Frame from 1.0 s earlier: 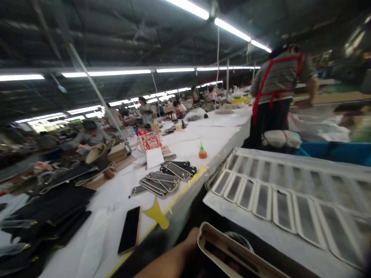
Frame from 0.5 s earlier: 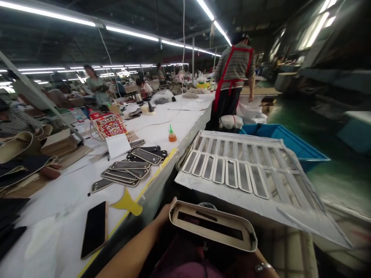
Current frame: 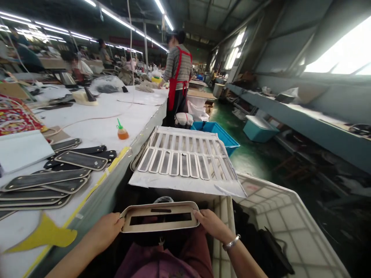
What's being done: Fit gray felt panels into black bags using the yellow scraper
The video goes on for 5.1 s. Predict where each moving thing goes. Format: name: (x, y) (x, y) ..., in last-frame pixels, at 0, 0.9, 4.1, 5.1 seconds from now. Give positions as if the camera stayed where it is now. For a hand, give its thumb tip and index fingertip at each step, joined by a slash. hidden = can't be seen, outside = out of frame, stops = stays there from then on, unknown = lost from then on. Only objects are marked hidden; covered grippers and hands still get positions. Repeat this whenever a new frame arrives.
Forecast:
black bag with cream rim: (161, 222) (159, 221) (117, 232) (117, 232)
gray felt panel with cream border: (203, 167) (203, 167) (151, 162) (158, 213)
left hand: (123, 216)/(120, 228) (122, 218)/(119, 229) (134, 162)/(129, 157) (131, 224)/(135, 217)
right hand: (194, 209)/(193, 223) (198, 223)/(198, 228) unknown

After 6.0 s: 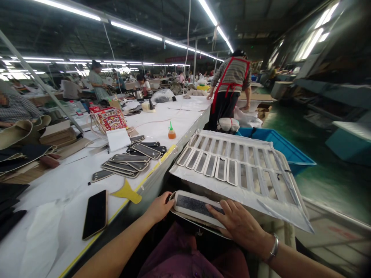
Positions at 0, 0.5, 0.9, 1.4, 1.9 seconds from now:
black bag with cream rim: (197, 225) (193, 220) (192, 213) (194, 198) (201, 208)
left hand: (174, 200)/(174, 197) (171, 202)/(175, 190) (173, 198)/(178, 184) (202, 221)/(205, 218) (202, 223)/(224, 215)
right hand: (221, 225)/(207, 205) (220, 230)/(204, 208) (215, 228)/(200, 205) (217, 218)/(210, 196) (238, 220)/(230, 217)

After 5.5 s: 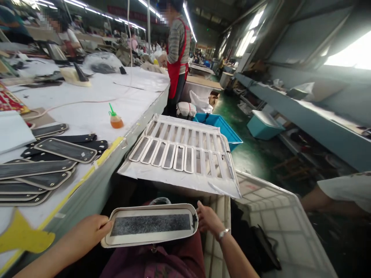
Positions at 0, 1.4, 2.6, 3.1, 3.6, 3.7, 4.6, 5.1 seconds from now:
black bag with cream rim: (152, 230) (157, 231) (156, 233) (160, 232) (150, 233) stops
gray felt panel with cream border: (152, 225) (157, 224) (158, 223) (161, 223) (150, 226) stops
left hand: (116, 221)/(104, 237) (112, 221)/(104, 234) (106, 209)/(109, 230) unknown

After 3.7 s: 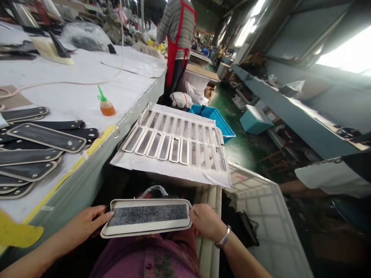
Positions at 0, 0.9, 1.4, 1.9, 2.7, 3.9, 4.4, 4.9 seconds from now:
left hand: (114, 212)/(103, 225) (176, 229)/(183, 216) (177, 229)/(185, 216) (177, 232)/(185, 216) (175, 236)/(185, 202) (178, 240)/(184, 217) (180, 239)/(185, 217) (180, 228)/(185, 216)
right hand: (189, 212)/(193, 223) (187, 205)/(189, 205) (187, 201)/(190, 209) (188, 206)/(194, 213) (188, 206)/(198, 221) unknown

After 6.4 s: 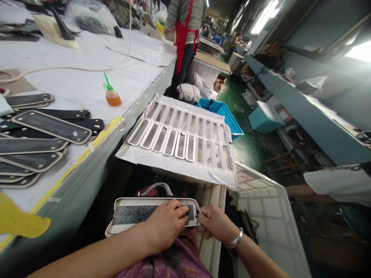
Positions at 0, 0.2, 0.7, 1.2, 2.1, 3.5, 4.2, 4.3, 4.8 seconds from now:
black bag with cream rim: (154, 219) (153, 219) (152, 218) (153, 219) (157, 215) (158, 218) (162, 223) (160, 223) (160, 216)
gray felt panel with cream border: (153, 214) (153, 214) (153, 213) (153, 214) (157, 211) (158, 214) (162, 220) (161, 219) (161, 215)
left hand: (185, 228)/(190, 220) (185, 228)/(189, 220) (183, 229)/(189, 218) (183, 234)/(189, 218) (185, 230)/(188, 217) (172, 203)/(181, 196) unknown
right hand: (200, 217)/(202, 224) (199, 216)/(202, 224) (196, 216)/(195, 224) (199, 208)/(195, 225) (188, 208)/(196, 217) (191, 203)/(188, 194) (192, 205)/(192, 213) (190, 205)/(194, 212) (186, 205)/(182, 204)

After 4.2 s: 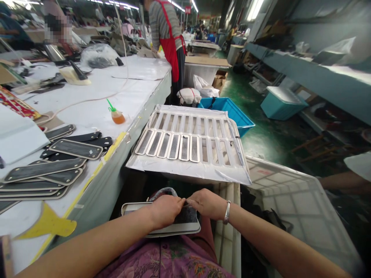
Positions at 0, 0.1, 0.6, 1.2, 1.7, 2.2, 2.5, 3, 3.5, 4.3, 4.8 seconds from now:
black bag with cream rim: (161, 221) (161, 221) (160, 215) (155, 211) (152, 212) (160, 204) (158, 208) (159, 209) (159, 206) (156, 219) (154, 217)
gray felt panel with cream border: (162, 218) (162, 218) (161, 214) (155, 214) (152, 212) (157, 213) (158, 215) (159, 215) (159, 213) (156, 216) (154, 216)
right hand: (189, 202)/(192, 211) (188, 203)/(194, 210) (184, 204)/(182, 203) (158, 201)/(155, 205) (131, 203)/(133, 206) (185, 204)/(181, 190) (195, 232)/(191, 226) (196, 227)/(191, 224) (193, 221)/(192, 218) (165, 242)/(162, 226) (147, 238)/(144, 224)

